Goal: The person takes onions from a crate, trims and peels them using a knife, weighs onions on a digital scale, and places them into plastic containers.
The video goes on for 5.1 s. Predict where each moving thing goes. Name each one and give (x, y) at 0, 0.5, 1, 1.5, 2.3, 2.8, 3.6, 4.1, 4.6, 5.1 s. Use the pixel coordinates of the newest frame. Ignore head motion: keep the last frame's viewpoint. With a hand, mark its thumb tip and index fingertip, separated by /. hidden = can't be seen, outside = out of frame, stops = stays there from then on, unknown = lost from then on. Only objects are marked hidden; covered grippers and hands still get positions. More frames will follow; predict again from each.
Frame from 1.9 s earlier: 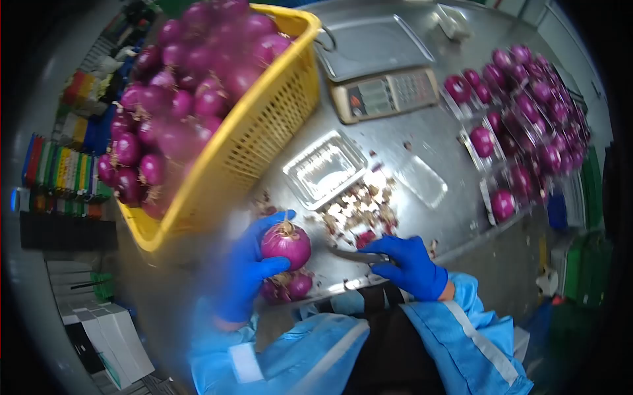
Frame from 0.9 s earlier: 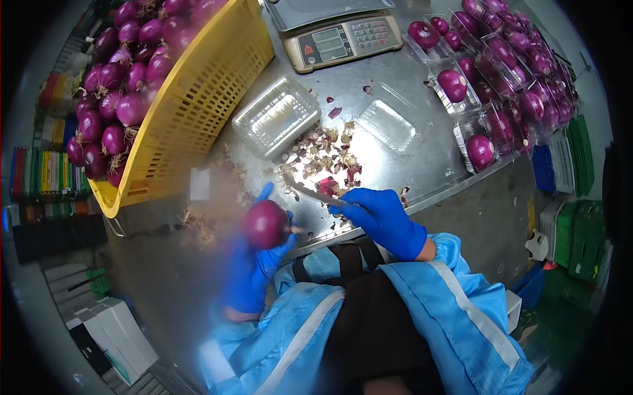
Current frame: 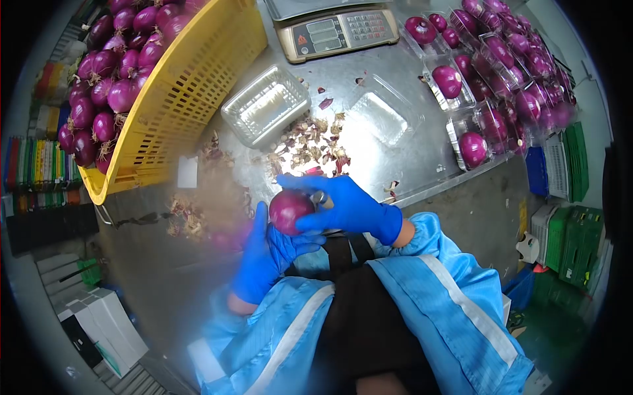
curved knife: (316, 197) (277, 184) (263, 200) (274, 187) (284, 215) (280, 234) (285, 186) (255, 164) outside outside
small dark red onion: (291, 211) (297, 197) (289, 203) stops
medium red onion: hidden hidden hidden hidden (241, 230) (259, 214) (254, 229) (270, 189) outside outside
left hand: (262, 204)/(303, 204) (225, 212)/(217, 197) (80, 153)/(67, 140) (116, 61)/(94, 46) (242, 258)/(238, 196) (219, 218)/(259, 198) (227, 225)/(268, 208) (283, 208)/(248, 153) (166, 130)/(150, 105) (114, 56)/(103, 43)
right hand: (298, 225)/(284, 178) (294, 212)/(289, 172) (284, 221)/(271, 186) (280, 207)/(281, 181) (298, 224)/(307, 212) (302, 239)/(306, 219) (297, 218)/(291, 182) (269, 203)/(261, 156) outside outside

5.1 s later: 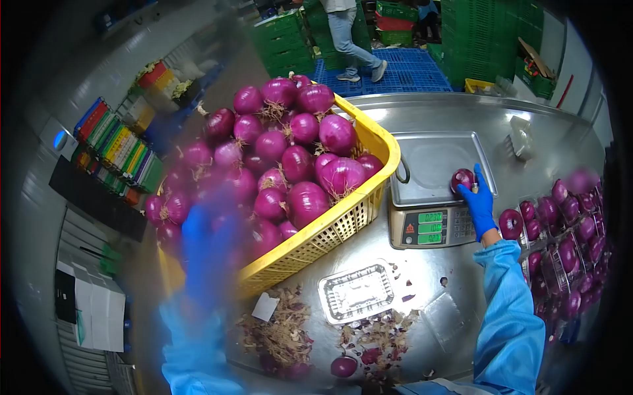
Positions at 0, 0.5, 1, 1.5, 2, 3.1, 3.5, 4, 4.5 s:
curved knife: (476, 186) (473, 249) (437, 294) (406, 328) outside (371, 376) (365, 368) (378, 359) (480, 207)
round red onion: (220, 124) (237, 110) (253, 98) (293, 301) outside (327, 382) (339, 375) (349, 367) (368, 337)
left hand: (238, 220)/(225, 191) (243, 131)/(246, 106) (255, 107)/(259, 79) (275, 286)/(289, 261) outside/(358, 382) (296, 375)/(335, 371) (309, 365)/(347, 362) (327, 360)/(345, 351) (371, 350)/(355, 318)
right hand: (462, 187)/(478, 164) (459, 270)/(461, 249) (425, 318)/(424, 305) (400, 347)/(405, 333) outside/(374, 391) (380, 389)/(387, 380) (375, 379)/(383, 371) (363, 371)/(363, 357) (464, 206)/(488, 185)

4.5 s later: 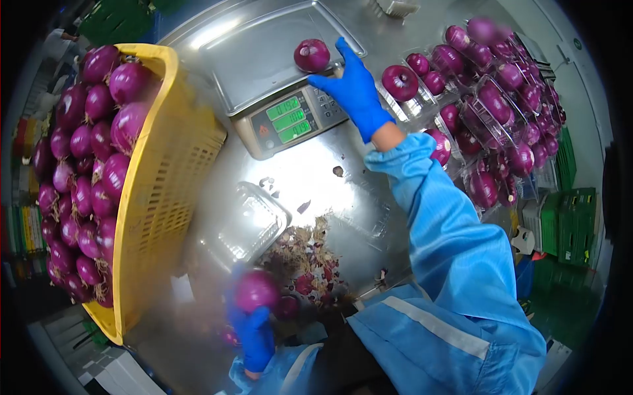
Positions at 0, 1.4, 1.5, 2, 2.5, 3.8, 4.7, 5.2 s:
curved knife: (336, 71) (329, 51) (357, 65) (401, 227) (425, 208) (559, 112) (467, 231) (366, 266)
medium red onion: (312, 55) (313, 53) (336, 64) (388, 219) (399, 221) (558, 127) hidden hidden
round red onion: (256, 291) (270, 64) (278, 73) (364, 210) (371, 213) (554, 106) hidden hidden
clear plastic tray: (364, 219) (364, 219) (364, 219) (364, 219) (364, 219) (553, 117) hidden hidden
left hand: (264, 308)/(237, 271) (284, 70)/(260, 45) (290, 83)/(266, 54) (360, 232)/(362, 187) (350, 223)/(349, 208) (250, 269)/(244, 251) (366, 251)/(365, 246) (83, 175)/(45, 159)
right hand: (309, 77)/(340, 42) (305, 66)/(327, 33) (329, 82)/(352, 45) (394, 240)/(410, 207) (407, 242)/(406, 231) (568, 130)/(565, 131) (457, 245)/(455, 220) (361, 292)/(352, 280)

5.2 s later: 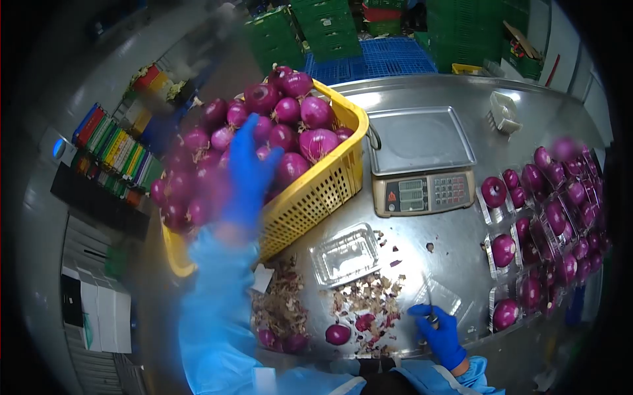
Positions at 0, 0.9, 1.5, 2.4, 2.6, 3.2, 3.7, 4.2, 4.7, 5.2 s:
curved knife: (430, 304) (388, 319) (375, 351) (371, 355) (367, 350) (458, 299) (462, 310) (449, 307) (390, 322) (339, 354)
large dark red onion: hidden (332, 296) (329, 353) (333, 353) (320, 346) (424, 316) (450, 307) stops
large red onion: hidden hidden hidden hidden hidden hidden hidden hidden (218, 263) (327, 363)
left hand: (282, 149)/(256, 117) (346, 327)/(339, 258) (334, 379)/(338, 333) (310, 351)/(344, 346) (308, 348)/(330, 339) (410, 371)/(428, 362) (272, 310)/(271, 290) (186, 199)/(178, 167) (211, 273)/(207, 236) (318, 377)/(337, 337)
right hand: (418, 322)/(416, 312) (394, 336)/(402, 312) (387, 362)/(395, 352) (376, 362)/(387, 351) (374, 363)/(379, 345) (430, 324)/(432, 310) (452, 311)/(464, 295) (443, 312)/(451, 296) (384, 337)/(389, 321) (358, 361)/(364, 348)

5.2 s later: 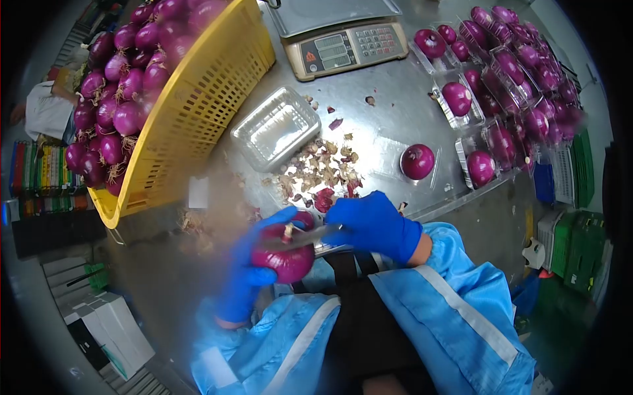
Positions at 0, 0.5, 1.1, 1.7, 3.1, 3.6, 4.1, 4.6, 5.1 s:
curved knife: (302, 240) (301, 251) (322, 205) (441, 169) (554, 65) (536, 64) (501, 64) (415, 76) (360, 94)
large dark red onion: (417, 161) (417, 161) (417, 161) (417, 161) (559, 55) hidden hidden hidden hidden
large red onion: (284, 254) (277, 234) (259, 248) (390, 158) (548, 35) hidden hidden hidden hidden
clear plastic tray: (403, 160) (403, 160) (403, 160) (403, 160) (553, 45) hidden hidden hidden hidden
left hand: (275, 277)/(287, 215) (238, 227)/(288, 212) (223, 249)/(264, 225) (397, 175)/(385, 138) (426, 95)/(411, 87) (363, 116)/(357, 104) (275, 167)/(274, 155) (278, 166)/(279, 152) (287, 166)/(286, 160)
right hand: (328, 243)/(330, 223) (325, 256)/(331, 232) (337, 223)/(344, 217) (432, 178)/(444, 165) (552, 58)/(555, 58) (554, 62)/(555, 61) (547, 36)/(544, 32) (429, 107)/(419, 95) (357, 132)/(360, 116)

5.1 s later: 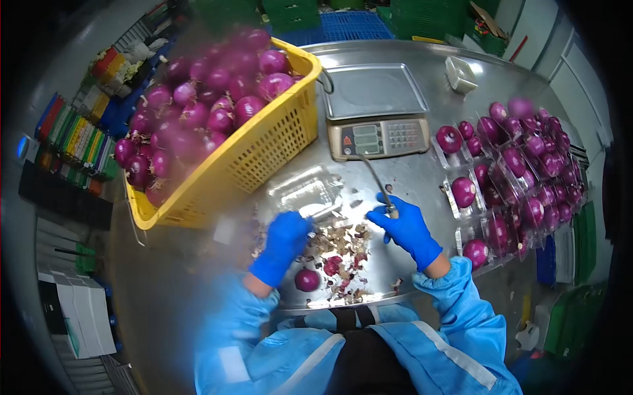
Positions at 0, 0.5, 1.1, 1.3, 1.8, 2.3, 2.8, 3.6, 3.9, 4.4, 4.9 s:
curved knife: (380, 186) (435, 229) (391, 244) (375, 241) (315, 287) (340, 253) (317, 287) (419, 249) (422, 225) (433, 230) (397, 254)
bright purple onion: hidden hidden (178, 140) (178, 157) (319, 285) (294, 268) (312, 288) (405, 251) (412, 243) stops
clear plastic tray: (309, 193) (399, 242) stops
left hand: (312, 230)/(312, 225) (221, 177)/(204, 151) (193, 150)/(177, 119) (193, 167)/(174, 145) (317, 309)/(320, 256) (269, 262)/(297, 256) (276, 276)/(322, 280) (357, 273)/(358, 250) (243, 211)/(235, 189) (159, 154)/(145, 139) (173, 140)/(161, 116)
right hand: (371, 215)/(376, 202) (427, 249)/(430, 244) (390, 252)/(393, 238) (372, 257)/(375, 241) (338, 295)/(345, 277) (358, 274)/(363, 272) (334, 296)/(344, 282) (395, 264)/(411, 235) (413, 251)/(423, 228) (419, 248)/(425, 232) (388, 266)/(388, 248)

